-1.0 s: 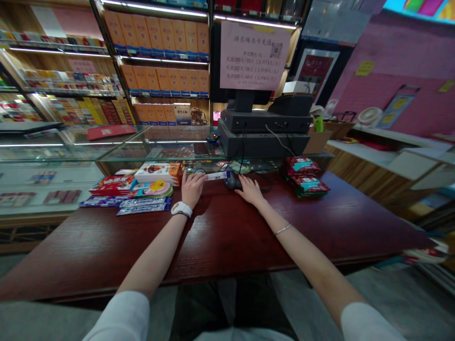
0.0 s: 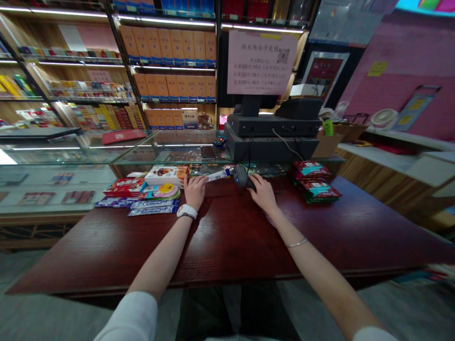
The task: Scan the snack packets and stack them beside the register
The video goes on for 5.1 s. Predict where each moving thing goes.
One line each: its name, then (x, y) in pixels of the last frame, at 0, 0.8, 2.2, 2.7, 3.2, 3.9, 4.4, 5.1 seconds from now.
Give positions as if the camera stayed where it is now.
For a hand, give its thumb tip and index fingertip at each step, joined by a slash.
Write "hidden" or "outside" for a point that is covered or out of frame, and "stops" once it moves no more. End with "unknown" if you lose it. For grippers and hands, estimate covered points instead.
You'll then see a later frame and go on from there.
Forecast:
black handheld barcode scanner: (245, 179) (240, 189) (240, 185) stops
blue and white snack stick packet: (215, 175) (212, 177) (217, 176) (220, 177) (230, 186) (233, 190) stops
left hand: (204, 183)/(210, 179) (202, 184)/(208, 179) (205, 184)/(210, 179) (208, 184)/(213, 181) (221, 189)/(226, 185) (225, 193)/(231, 191) (225, 191)/(227, 190) (226, 193)/(228, 188)
right hand: (249, 188)/(248, 175) (247, 195)/(241, 182) (245, 192)/(242, 178) (246, 194)/(240, 180) (240, 191)/(236, 183) (240, 190)/(236, 189) (240, 192)/(237, 188) (244, 193)/(240, 187)

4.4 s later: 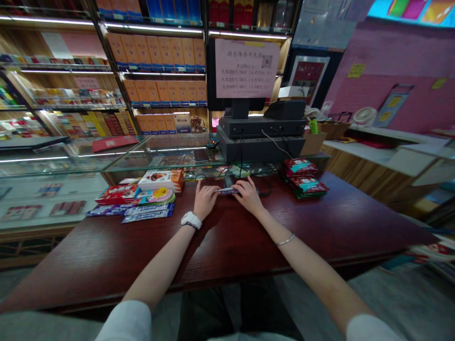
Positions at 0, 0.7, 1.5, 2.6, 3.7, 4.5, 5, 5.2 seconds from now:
blue and white snack stick packet: (226, 191) (227, 191) (287, 197) (311, 201) (316, 199) stops
left hand: (219, 192)/(221, 191) (220, 193)/(222, 189) (278, 198)/(278, 198) (309, 219)/(308, 209) (311, 213)/(309, 202) (270, 196)/(271, 186) (211, 198)/(212, 187) (192, 203)/(192, 192)
right hand: (234, 192)/(231, 188) (237, 193)/(233, 187) (305, 205)/(296, 201) (315, 209)/(313, 203) (312, 207)/(317, 197) (275, 196)/(274, 181) (222, 201)/(218, 185) (203, 207)/(199, 191)

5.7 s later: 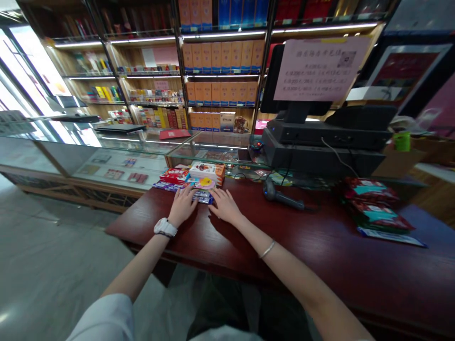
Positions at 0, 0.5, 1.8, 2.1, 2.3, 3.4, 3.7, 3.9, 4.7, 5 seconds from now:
blue and white snack stick packet: (201, 199) (197, 199) (234, 184) (252, 181) (260, 183) (260, 186) stops
left hand: (196, 199)/(199, 191) (190, 204)/(195, 197) (230, 189)/(233, 182) (247, 183)/(251, 178) (253, 185)/(256, 180) (253, 189)/(258, 180) (253, 191)/(258, 187) (252, 191)/(258, 190) (252, 189)/(258, 185) (253, 190)/(256, 188)
right hand: (209, 206)/(208, 191) (200, 210)/(199, 199) (244, 188)/(240, 188) (261, 185)/(257, 183) (271, 186)/(267, 182) (267, 191)/(264, 184) (270, 191)/(264, 186) stops

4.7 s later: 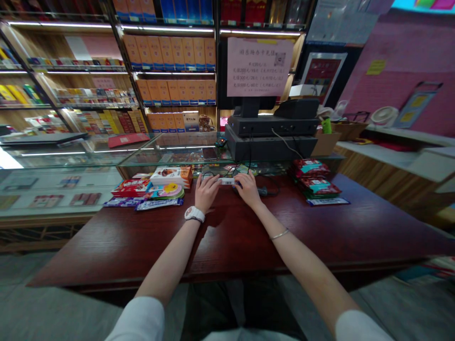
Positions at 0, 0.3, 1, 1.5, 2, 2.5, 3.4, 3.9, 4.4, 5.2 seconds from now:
black handheld barcode scanner: (259, 190) (259, 190) (259, 190) (243, 186) (241, 185) (242, 187) (232, 193) (232, 192) (230, 193) (240, 185)
blue and white snack stick packet: (227, 181) (226, 183) (224, 182) (220, 180) (221, 181) (220, 180) (211, 178) stops
left hand: (219, 186)/(223, 182) (220, 187)/(222, 185) (217, 185)/(219, 185) (213, 184)/(215, 184) (214, 185)/(215, 185) (213, 185)/(215, 185) (204, 183)/(205, 180) stops
right hand: (236, 183)/(232, 182) (235, 184)/(231, 184) (235, 187)/(232, 175) (245, 195)/(246, 178) (248, 193)/(244, 182) (250, 193)/(244, 183) (243, 200)/(234, 189) (243, 200)/(234, 189) (242, 201)/(232, 190) (249, 194)/(242, 182)

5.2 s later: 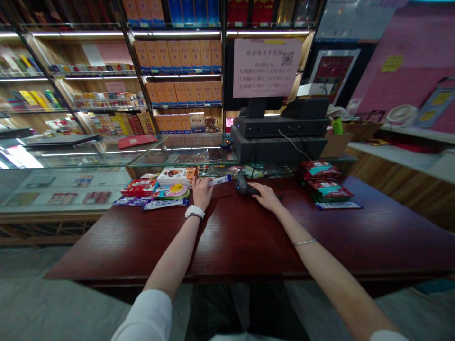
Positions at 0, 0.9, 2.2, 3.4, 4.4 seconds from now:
blue and white snack stick packet: (219, 180) (234, 184) (240, 191) (304, 194) (357, 209)
left hand: (212, 185)/(214, 182) (227, 189)/(229, 186) (230, 193)/(234, 188) (287, 200)/(294, 198) (339, 215)/(347, 213)
right hand: (254, 195)/(247, 184) (250, 193)/(245, 180) (248, 190)/(243, 188) (312, 199)/(307, 192) (366, 213)/(353, 206)

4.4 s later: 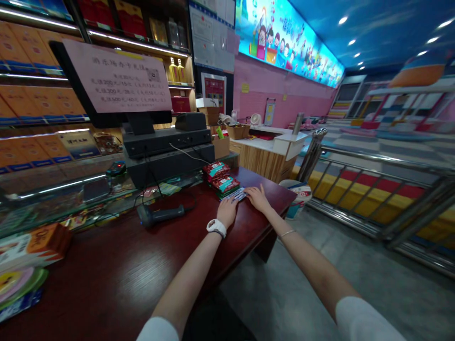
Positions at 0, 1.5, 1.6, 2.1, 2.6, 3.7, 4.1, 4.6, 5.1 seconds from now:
blue and white snack stick packet: (17, 308) (17, 308) (17, 308) (17, 308) (17, 308) (17, 308) (18, 307) (30, 303) (40, 299)
left hand: (234, 205)/(239, 201) (234, 211)/(237, 204) (234, 211)/(238, 203) (209, 212)/(213, 199) (148, 241)/(153, 223) outside outside outside outside
right hand: (249, 195)/(242, 192) (248, 199)/(243, 194) (248, 199)/(243, 193) (226, 205)/(220, 195) (171, 232)/(161, 217) outside outside outside (3, 326)/outside

